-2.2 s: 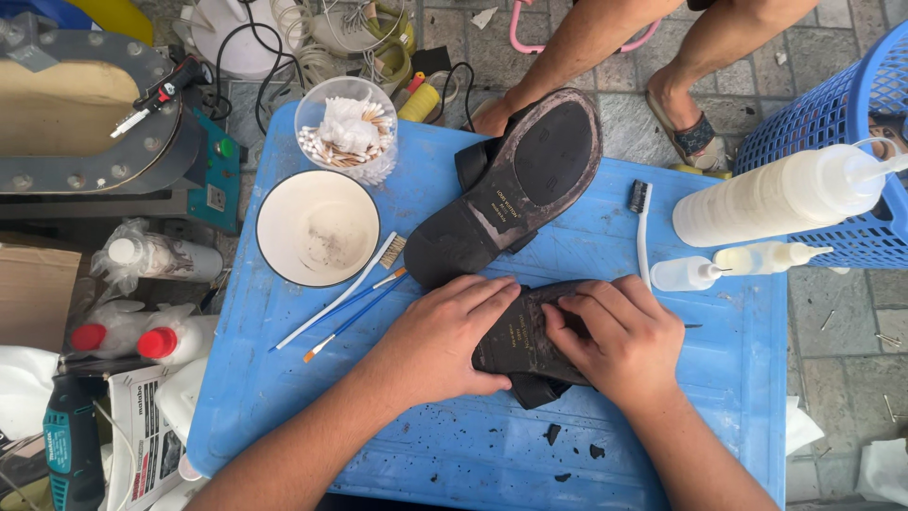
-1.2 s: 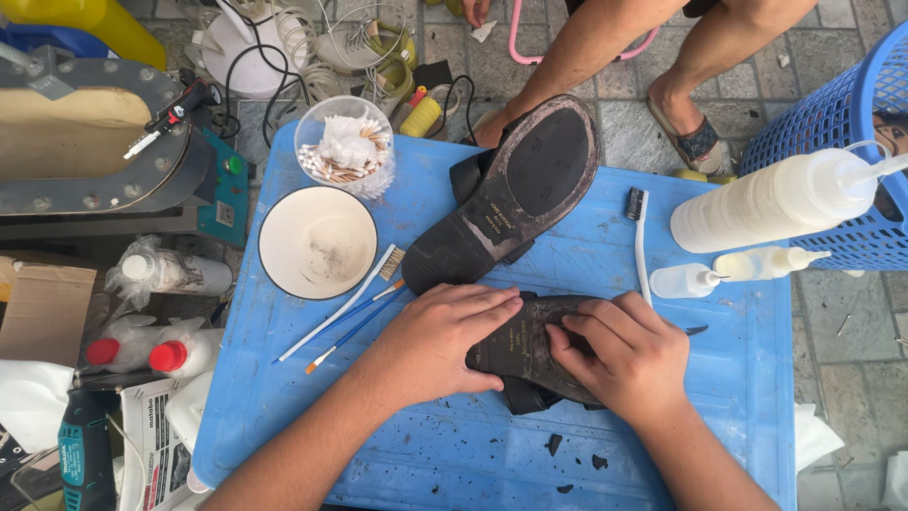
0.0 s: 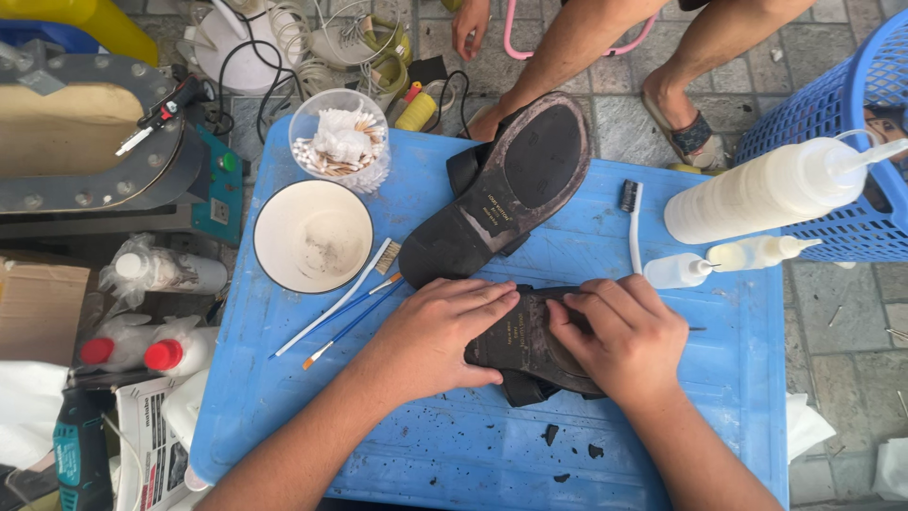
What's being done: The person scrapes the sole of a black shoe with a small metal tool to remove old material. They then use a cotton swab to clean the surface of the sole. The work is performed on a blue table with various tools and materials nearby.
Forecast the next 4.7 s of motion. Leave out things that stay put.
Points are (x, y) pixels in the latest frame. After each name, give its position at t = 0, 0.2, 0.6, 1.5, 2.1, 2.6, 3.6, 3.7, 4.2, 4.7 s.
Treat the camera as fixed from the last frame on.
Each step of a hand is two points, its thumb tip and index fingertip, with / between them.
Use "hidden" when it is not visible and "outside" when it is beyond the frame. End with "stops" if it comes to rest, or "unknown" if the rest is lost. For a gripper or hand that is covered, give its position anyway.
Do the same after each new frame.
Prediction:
black sandal with worn, stripped sole: (525, 334) (524, 333) (528, 333) (525, 332) (525, 332) (525, 332) (525, 332) (526, 317) stops
bent double-ended metal scraper: (650, 328) (648, 331) (663, 337) (635, 355) (635, 355) (635, 355) (673, 336) (665, 331) (653, 327) (643, 332)
left hand: (494, 382)/(512, 295) (493, 382)/(510, 294) (493, 382)/(509, 292) (414, 369)/(409, 305) (246, 318)/(219, 287) (299, 285)/(277, 258) (533, 397)/(520, 327) (515, 389)/(514, 273) (504, 361)/(516, 272) (498, 359)/(514, 272)
right hand: (557, 305)/(573, 305) (559, 306)/(575, 306) (574, 309)/(588, 307) (669, 346)/(680, 321) (632, 250)/(640, 211) (612, 326)/(617, 289) (586, 317)/(579, 296) (575, 327)/(567, 311) (559, 328)/(554, 312) (558, 326)/(549, 312)

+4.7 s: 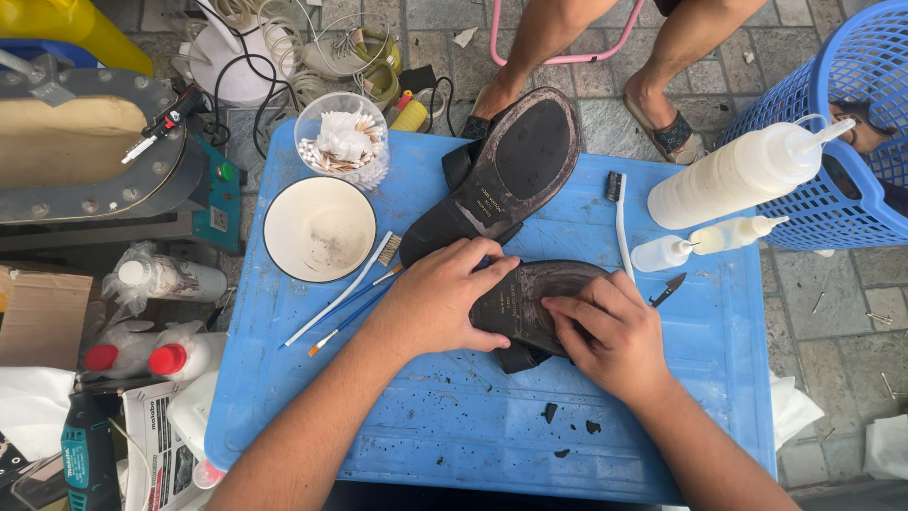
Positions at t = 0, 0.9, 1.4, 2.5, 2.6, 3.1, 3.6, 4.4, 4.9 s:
bent double-ended metal scraper: (638, 312) (637, 312) (634, 300) (638, 312) (636, 323) (640, 326) (639, 330) (631, 337) (639, 335)
right hand: (557, 312)/(548, 297) (551, 301)/(553, 289) (545, 284)/(551, 276) (549, 303)/(547, 291) (545, 319)/(546, 308) (548, 330)/(548, 319) (545, 333)/(545, 324) (544, 353)/(544, 343) (546, 340)/(550, 334)

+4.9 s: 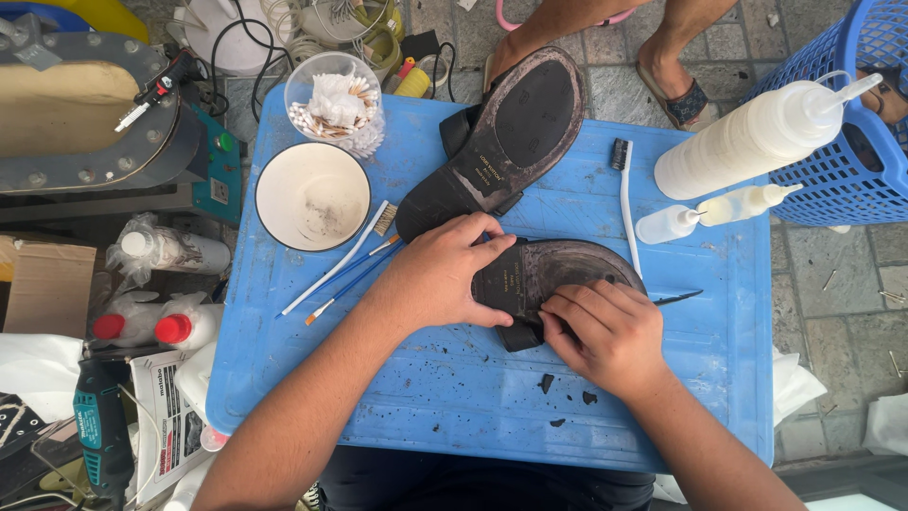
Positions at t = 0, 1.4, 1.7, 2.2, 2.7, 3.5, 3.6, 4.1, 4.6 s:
bent double-ended metal scraper: (641, 307) (648, 305) (657, 307) (649, 292) (658, 292) (659, 293) (663, 287) (651, 297) (645, 301)
left hand: (504, 326)/(510, 238) (510, 329)/(515, 241) (508, 340)/(512, 268) (590, 433)/(572, 348) (579, 415)/(575, 391) (580, 399)/(558, 327) (579, 405)/(558, 330) (487, 332)/(483, 240) (487, 327)/(511, 244)
right hand: (546, 312)/(550, 305) (555, 304)/(558, 295) (607, 286)/(605, 272) (610, 288)/(621, 260) (607, 283)/(616, 258) (596, 291)/(599, 269) (593, 289)/(597, 264) (580, 312)/(581, 290) (567, 311)/(565, 296)

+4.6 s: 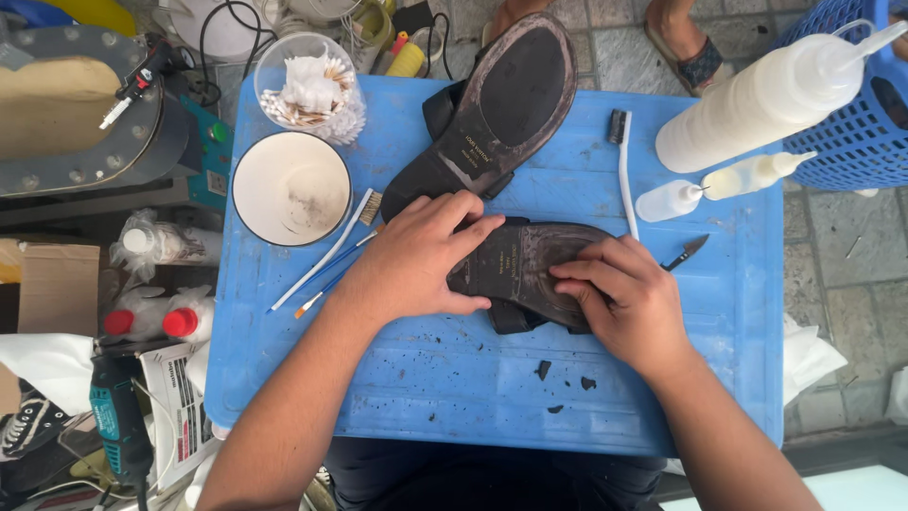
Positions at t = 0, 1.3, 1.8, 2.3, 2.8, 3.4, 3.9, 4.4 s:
black sandal with worn, stripped sole: (511, 267) (517, 275) (526, 282) (670, 316) (670, 316) (670, 316) (670, 316) (472, 293)
bent double-ended metal scraper: (647, 278) (610, 256) (473, 258) (828, 374) (576, 282) stops
left hand: (480, 312)/(501, 225) (479, 313)/(499, 226) (476, 319)/(475, 233) (316, 216)/(316, 202) (354, 375)/(345, 330) (350, 394)/(340, 352) (335, 378)/(330, 347) (428, 309)/(416, 246)
right hand: (563, 292)/(560, 277) (566, 291)/(553, 273) (638, 285)/(641, 267) (833, 391)/(846, 383) (696, 227)/(697, 227) (531, 267)/(534, 255) (579, 280)/(594, 275) (777, 336)/(792, 326)

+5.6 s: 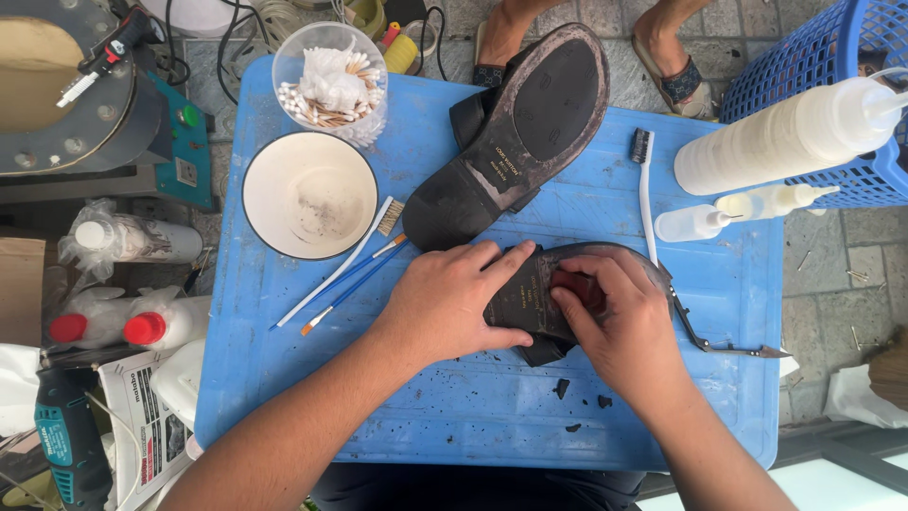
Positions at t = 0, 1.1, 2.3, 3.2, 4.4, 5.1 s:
small piece of red sandpaper: (575, 287) (552, 265) (609, 274) (579, 281) (577, 268) (586, 265)
left hand: (526, 347)/(527, 244) (536, 287)/(531, 260) (537, 353)/(531, 240) stops
right hand: (559, 295)/(567, 271) (558, 292)/(572, 256) (609, 292)/(611, 266) (573, 273)/(574, 255) (551, 269)/(559, 246) (562, 263)/(573, 227)

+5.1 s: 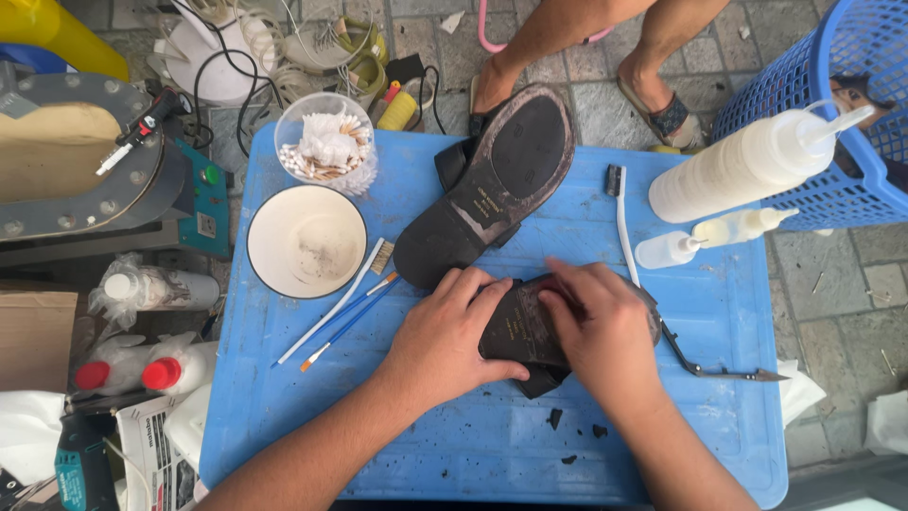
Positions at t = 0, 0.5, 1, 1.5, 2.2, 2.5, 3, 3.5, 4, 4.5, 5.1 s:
small piece of red sandpaper: (562, 297) (558, 298) (556, 303) (557, 304) (551, 298) (548, 303) (547, 313) (547, 310) (554, 334) (549, 335) (540, 303)
right hand: (544, 296)/(551, 262) (544, 301)/(548, 275) (543, 305)/(548, 286) (546, 301)/(551, 287) (536, 301)/(544, 289) (534, 304)/(546, 294) (529, 307)/(545, 306) (530, 306)/(546, 301) (538, 328)/(559, 329) (535, 330)/(555, 333) (526, 300)/(545, 304)

